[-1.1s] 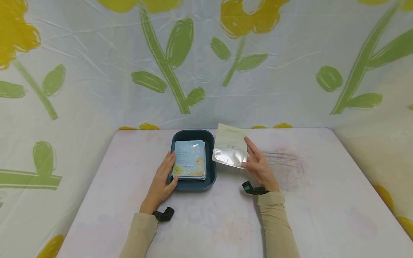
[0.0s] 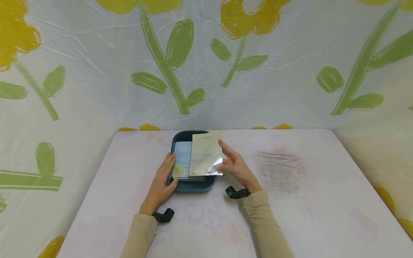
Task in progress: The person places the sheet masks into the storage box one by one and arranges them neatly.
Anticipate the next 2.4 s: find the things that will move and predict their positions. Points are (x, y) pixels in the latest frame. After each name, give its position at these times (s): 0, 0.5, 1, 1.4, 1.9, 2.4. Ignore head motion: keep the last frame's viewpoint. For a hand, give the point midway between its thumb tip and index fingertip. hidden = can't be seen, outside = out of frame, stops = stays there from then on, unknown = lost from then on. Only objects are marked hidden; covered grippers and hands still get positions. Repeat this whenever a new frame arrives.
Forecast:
pale green sheet mask packet: (206, 154) (200, 157) (194, 158) (192, 158) (189, 159) hidden
right hand: (225, 154) (218, 156) (210, 158) (207, 159) (203, 160) unknown

